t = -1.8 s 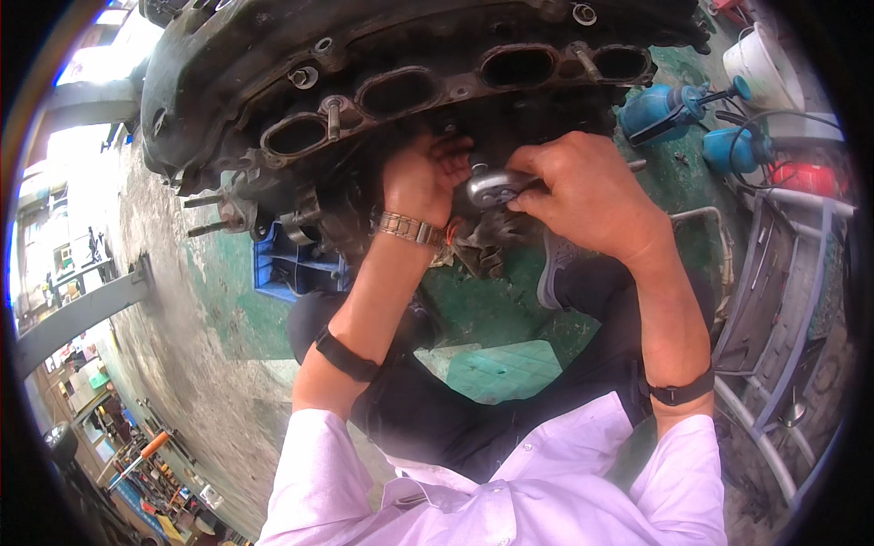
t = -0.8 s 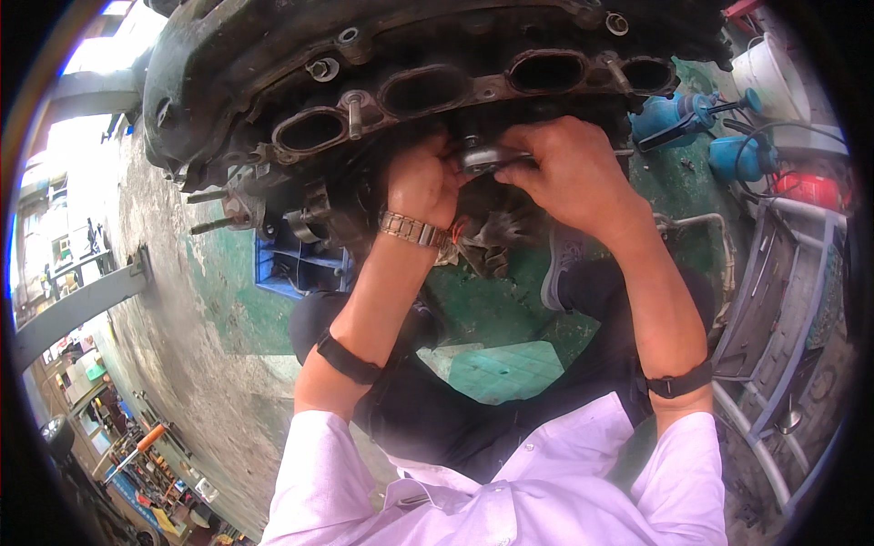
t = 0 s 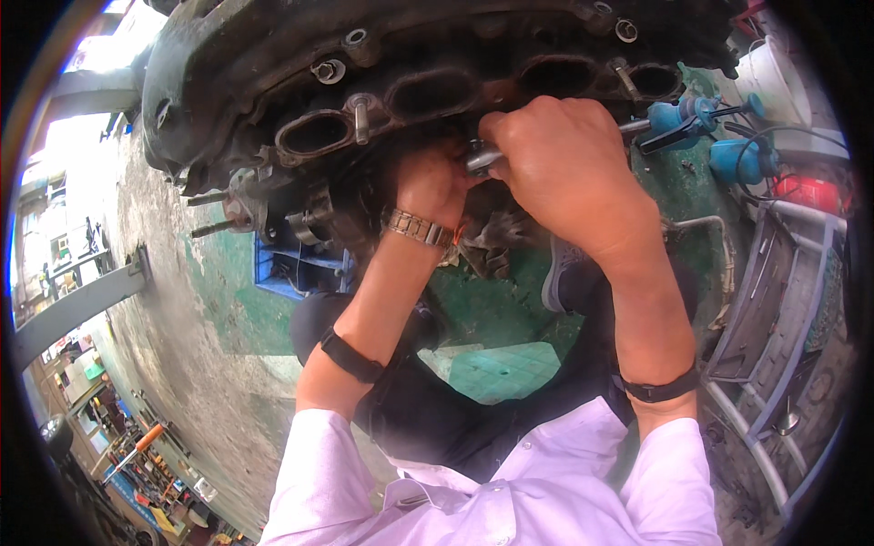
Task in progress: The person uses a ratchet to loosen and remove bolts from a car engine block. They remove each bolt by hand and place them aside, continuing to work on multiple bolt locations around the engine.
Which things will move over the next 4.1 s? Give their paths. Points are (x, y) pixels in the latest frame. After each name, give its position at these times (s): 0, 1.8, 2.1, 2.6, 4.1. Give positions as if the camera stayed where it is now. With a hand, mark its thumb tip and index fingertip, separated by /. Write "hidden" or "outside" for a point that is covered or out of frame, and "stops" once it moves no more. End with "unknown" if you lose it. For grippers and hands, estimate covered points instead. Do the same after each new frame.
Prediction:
chrome ratchet wrench with socket: (526, 150) (537, 183) (512, 251) (553, 222) (533, 231)
left hand: (449, 137)/(462, 122) (444, 118)/(461, 111) (437, 118)/(459, 128) (429, 107)/(467, 123) (461, 103)/(487, 123)
right hand: (507, 161)/(502, 143) (525, 194)/(525, 173) (498, 269)/(506, 258) (498, 264)/(506, 264) (522, 237)/(527, 228)

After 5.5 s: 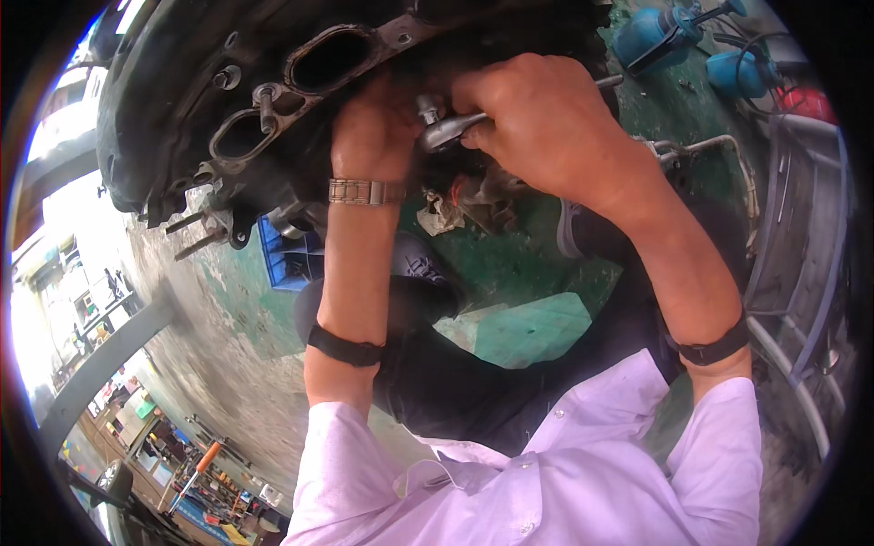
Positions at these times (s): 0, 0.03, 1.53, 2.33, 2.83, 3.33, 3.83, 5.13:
chrome ratchet wrench with socket: (485, 119) (483, 118) (476, 103) (483, 104) (490, 107) (490, 106) (474, 121) (484, 112)
left hand: (375, 73)/(402, 61) (375, 73)/(402, 62) (390, 75)/(404, 63) (398, 79)/(400, 64) (409, 85)/(419, 76) (429, 88)/(435, 78) (423, 86)/(434, 73) (429, 91)/(453, 86)
right hand: (481, 130)/(480, 110) (480, 129)/(479, 109) (475, 106)/(476, 99) (469, 121)/(470, 96) (484, 124)/(484, 97) (483, 121)/(484, 100) (460, 140)/(457, 129) (459, 141)/(488, 120)

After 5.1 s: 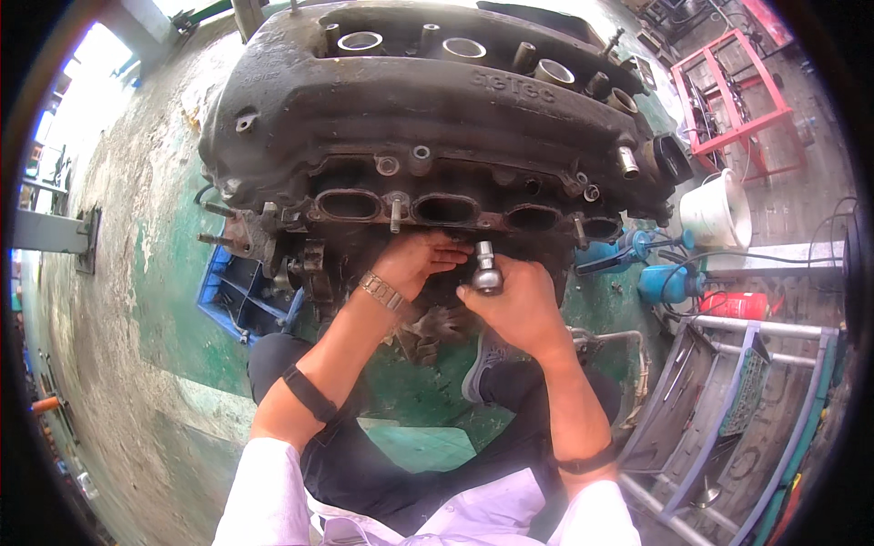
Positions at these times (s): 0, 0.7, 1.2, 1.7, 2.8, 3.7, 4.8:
chrome ratchet wrench with socket: (489, 280) (482, 274) (469, 275) (462, 275) (476, 300) (590, 386) (541, 370)
left hand: (445, 237)/(462, 242) (444, 243)/(455, 241) (441, 244)/(448, 239) (425, 241)/(433, 235) (435, 249)/(441, 257) (363, 349)/(375, 355) (388, 340)/(401, 347)
right hand: (464, 292)/(487, 286) (465, 277)/(479, 260) (461, 279)/(470, 260) (459, 281)/(469, 264) (461, 318)/(479, 304) (621, 354)/(606, 350) (529, 347)/(535, 343)

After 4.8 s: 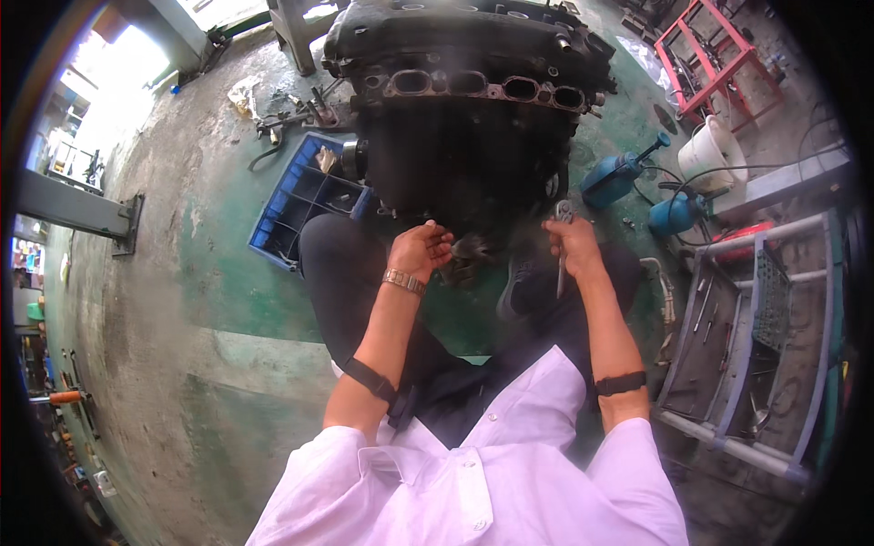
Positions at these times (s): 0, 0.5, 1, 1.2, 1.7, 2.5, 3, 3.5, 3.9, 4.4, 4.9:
chrome ratchet wrench with socket: (563, 246) (582, 220) (600, 157) (607, 129) (588, 102) (557, 102) (557, 93) (573, 98) (584, 87) (576, 74) (555, 100)
left hand: (431, 220)/(441, 228) (437, 223)/(447, 230) (423, 231)/(432, 238) (422, 230)/(429, 237) (421, 198)/(425, 204) (504, 88)/(504, 86) (549, 94)/(556, 63) (549, 82)/(551, 67) (545, 81)/(542, 67) (537, 73)/(528, 62) (532, 67)/(527, 64)
right hand: (548, 224)/(552, 222) (568, 208)/(572, 209) (591, 152)/(600, 142) (593, 131)/(601, 116) (579, 102)/(577, 99) (554, 97)/(548, 88) (551, 97)/(548, 89) (575, 103)/(582, 92) (601, 98)/(621, 80) (594, 77)/(619, 69) (565, 116)/(575, 133)

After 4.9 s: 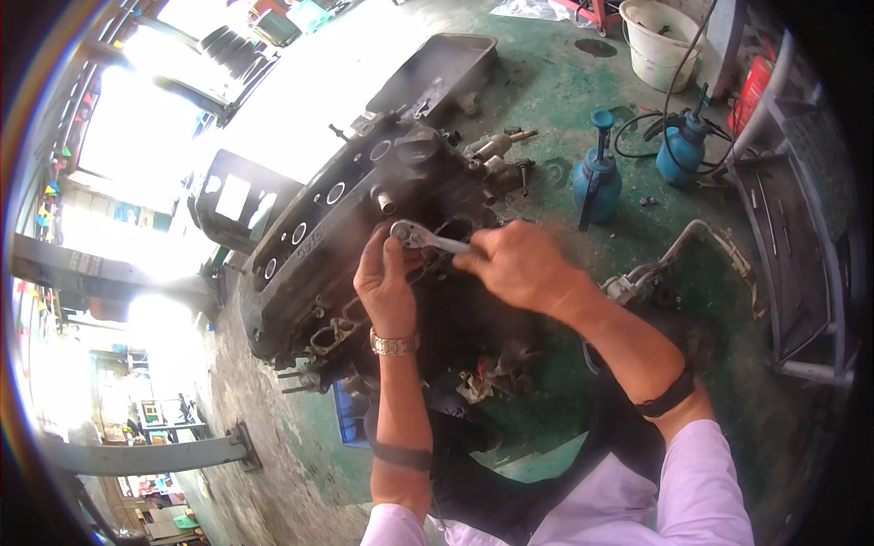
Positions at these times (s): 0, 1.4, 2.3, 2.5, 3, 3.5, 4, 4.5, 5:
chrome ratchet wrench with socket: (442, 244) (462, 185) (550, 185) (514, 195) (454, 215) (440, 260) (411, 274) (412, 275) (423, 270)
left hand: (391, 238)/(392, 224) (401, 256)/(390, 241) (404, 237)/(397, 232) (397, 235)/(395, 231) (403, 240)/(397, 229) (385, 244)/(384, 235) (381, 238)/(381, 230) (384, 239)/(375, 225) (387, 235)/(375, 223)
right hand: (463, 260)/(490, 257) (490, 127)/(466, 167) (545, 117)/(533, 168) (521, 135)/(506, 173) (489, 196)/(465, 202) (472, 279)/(453, 258) (432, 314)/(429, 308) (426, 312)/(431, 313) (443, 297)/(445, 294)

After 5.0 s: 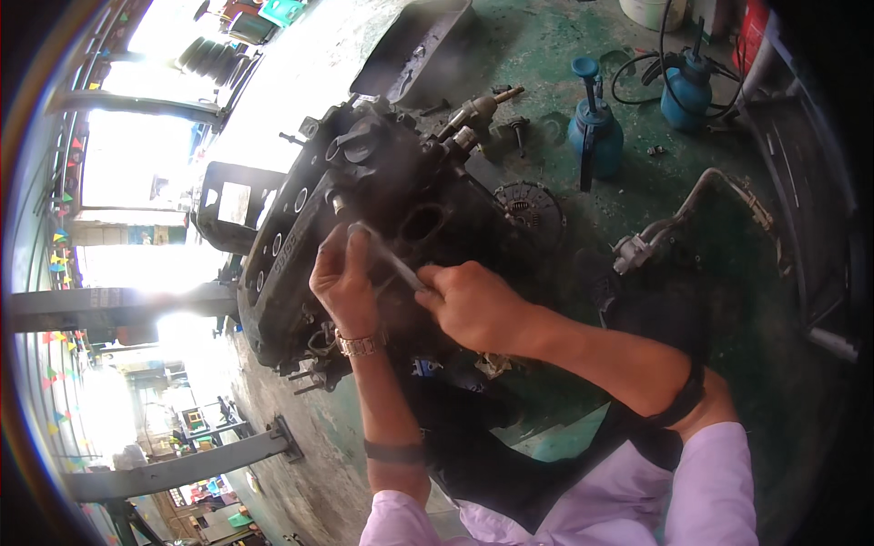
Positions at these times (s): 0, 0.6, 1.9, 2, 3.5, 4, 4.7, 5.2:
chrome ratchet wrench with socket: (399, 265) (419, 198) (400, 280) (401, 281) (395, 273) (405, 225) (407, 208) (421, 180)
left hand: (357, 234)/(346, 222) (365, 233)/(356, 222) (351, 248)/(343, 237) (353, 247)/(345, 237) (365, 245)/(350, 225) (356, 244)/(353, 233) (326, 311)/(324, 305) (289, 341)/(289, 336)
right hand: (420, 293)/(425, 287) (460, 153)/(462, 167) (408, 314)/(393, 260) (406, 318)/(393, 261) (416, 310)/(399, 257) (428, 230)/(434, 222) (428, 209)/(429, 224) (427, 184)/(429, 194)

